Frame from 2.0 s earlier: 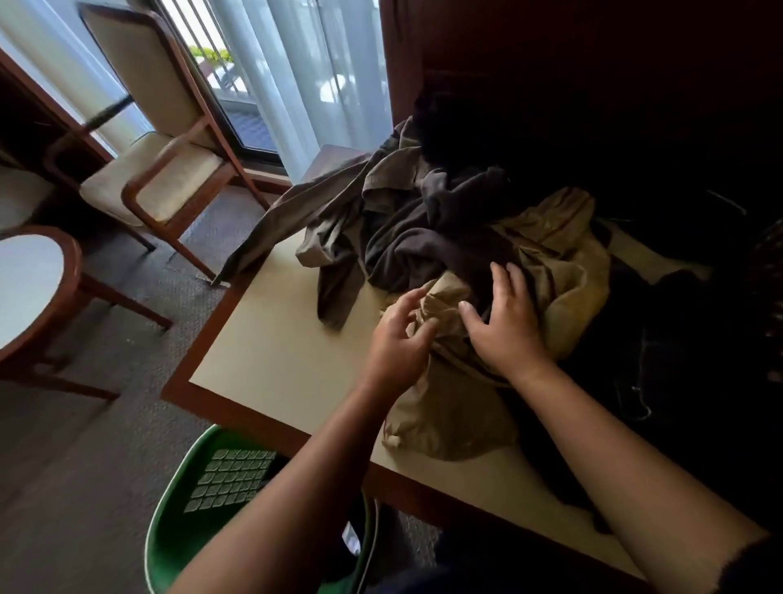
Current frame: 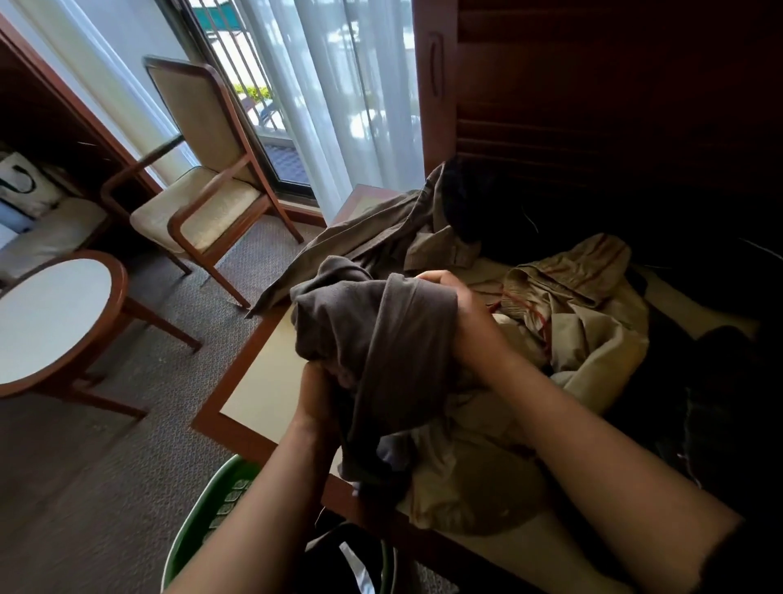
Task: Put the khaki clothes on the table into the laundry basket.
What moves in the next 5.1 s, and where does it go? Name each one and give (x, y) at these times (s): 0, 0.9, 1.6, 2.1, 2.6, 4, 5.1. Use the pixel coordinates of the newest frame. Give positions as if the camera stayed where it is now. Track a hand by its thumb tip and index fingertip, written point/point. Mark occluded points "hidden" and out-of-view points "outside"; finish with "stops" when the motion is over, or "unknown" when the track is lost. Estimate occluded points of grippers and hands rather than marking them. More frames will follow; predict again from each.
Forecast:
dark gray garment: (373, 349) (387, 301) (361, 326) (340, 346) (339, 370) (176, 532) (340, 565)
gray-brown trousers: (379, 239) (379, 239) (364, 249) (351, 257) (385, 292) (251, 477) outside
left hand: (336, 364)/(348, 360) (395, 301)/(355, 302) unknown
right hand: (415, 310)/(408, 289) (433, 262)/(424, 232) unknown

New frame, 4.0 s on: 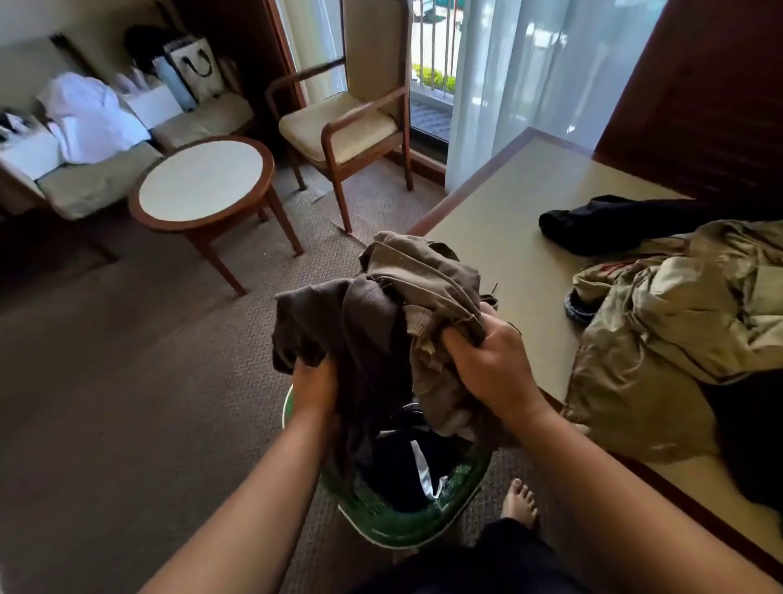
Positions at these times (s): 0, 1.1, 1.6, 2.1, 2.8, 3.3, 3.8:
dark gray garment: (349, 343) (393, 466) (393, 466) (393, 466) (393, 466) hidden hidden
gray-brown trousers: (434, 312) (391, 406) (359, 391) (395, 401) (395, 401) (395, 401) hidden
khaki clothes: (673, 325) (673, 325) (673, 325) (673, 325) (673, 325) (715, 302) (724, 304)
left hand: (344, 332)/(333, 323) (365, 402)/(381, 407) (346, 387)/(343, 382) (381, 390)/(389, 371) (588, 291)/(596, 270) (729, 331)/(698, 256) (778, 255)/outside
right hand: (443, 327)/(439, 334) (373, 440)/(364, 432) (378, 429)/(379, 378) (406, 401)/(400, 360) (613, 302)/(614, 268) (763, 265)/outside (777, 277)/(771, 285)

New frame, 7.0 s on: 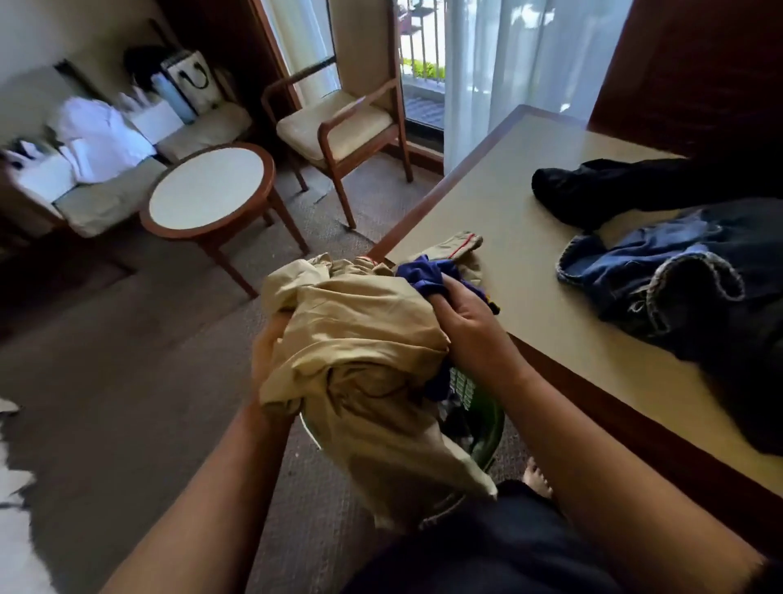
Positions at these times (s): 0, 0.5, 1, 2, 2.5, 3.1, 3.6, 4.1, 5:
khaki clothes: (361, 355) (363, 399) (382, 400) (394, 418) stops
right hand: (419, 287)/(401, 284) (393, 341)/(373, 330) (411, 367)/(411, 373) (392, 439)/(384, 411) (388, 427)/(379, 406) (398, 409)/(388, 383) (408, 413)/(393, 389) (419, 420)/(411, 395) (448, 452)/(447, 443)

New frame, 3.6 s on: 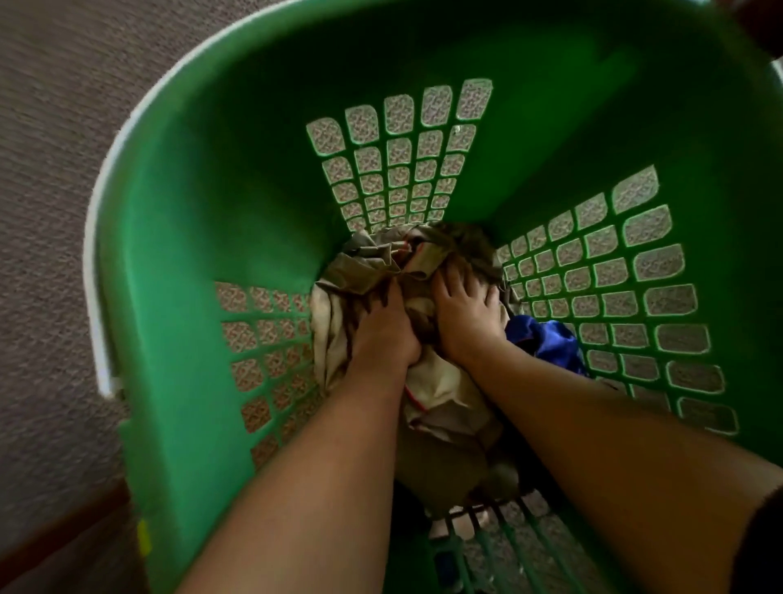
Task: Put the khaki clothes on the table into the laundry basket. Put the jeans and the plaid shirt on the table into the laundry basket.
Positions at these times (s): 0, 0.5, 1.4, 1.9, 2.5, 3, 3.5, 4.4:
left hand: (419, 333)/(386, 271) (434, 393)/(383, 340) (440, 464)/(436, 442) (497, 528)/(481, 440) unknown
right hand: (437, 323)/(439, 262) (477, 394)/(496, 325) (464, 439)/(465, 409) (556, 548)/(536, 456) unknown

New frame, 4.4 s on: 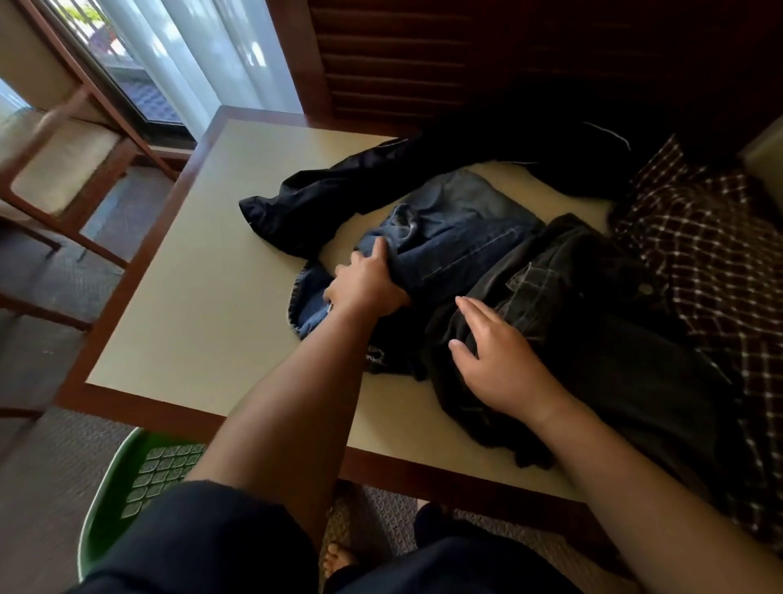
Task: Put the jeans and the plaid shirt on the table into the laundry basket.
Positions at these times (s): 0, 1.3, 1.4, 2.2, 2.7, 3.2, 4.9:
blue jeans: (416, 251) (322, 308) (328, 310) (510, 283) (553, 295) (451, 288) hidden
plaid shirt: (710, 269) (710, 269) (710, 269) (710, 269) (743, 294) (697, 299) (256, 417)
left hand: (411, 302)/(386, 245) (282, 386)/(300, 345) (293, 375)/(317, 343) (501, 281)/(550, 305) (589, 280)/(609, 292) (479, 277)/(514, 285) unknown
right hand: (454, 338)/(460, 291) (351, 327)/(347, 285) (369, 320)/(361, 280) (759, 296)/(699, 298) (702, 329)/(713, 341) outside (135, 476)/(115, 479)

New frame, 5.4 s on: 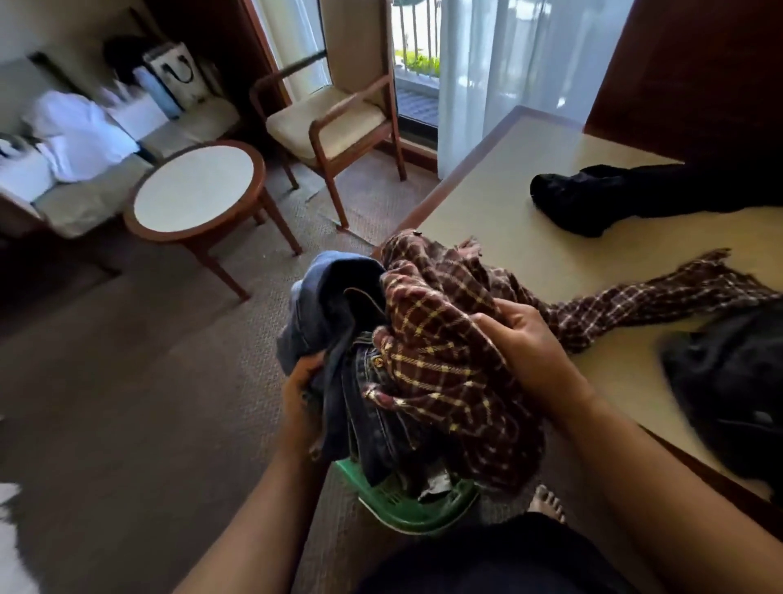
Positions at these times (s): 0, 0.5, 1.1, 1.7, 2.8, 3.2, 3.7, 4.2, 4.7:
blue jeans: (343, 361) hidden hidden (369, 383) stops
plaid shirt: (453, 349) (429, 397) (403, 413) (409, 430) stops
left hand: (332, 355)/(354, 345) (340, 392)/(359, 391) (344, 381)/(348, 381) (383, 420)/(385, 400) (390, 410)/(381, 392) (392, 411)/(377, 391) (394, 409)/(382, 396) (412, 447)/(391, 437) (430, 459)/(415, 447)
right hand: (466, 315)/(455, 322) (409, 368)/(403, 373) (374, 402)/(382, 371) (411, 419)/(412, 393) (404, 412)/(405, 388) (400, 418)/(389, 387) (405, 414)/(395, 394) (426, 437)/(416, 410) (438, 453)/(427, 439)

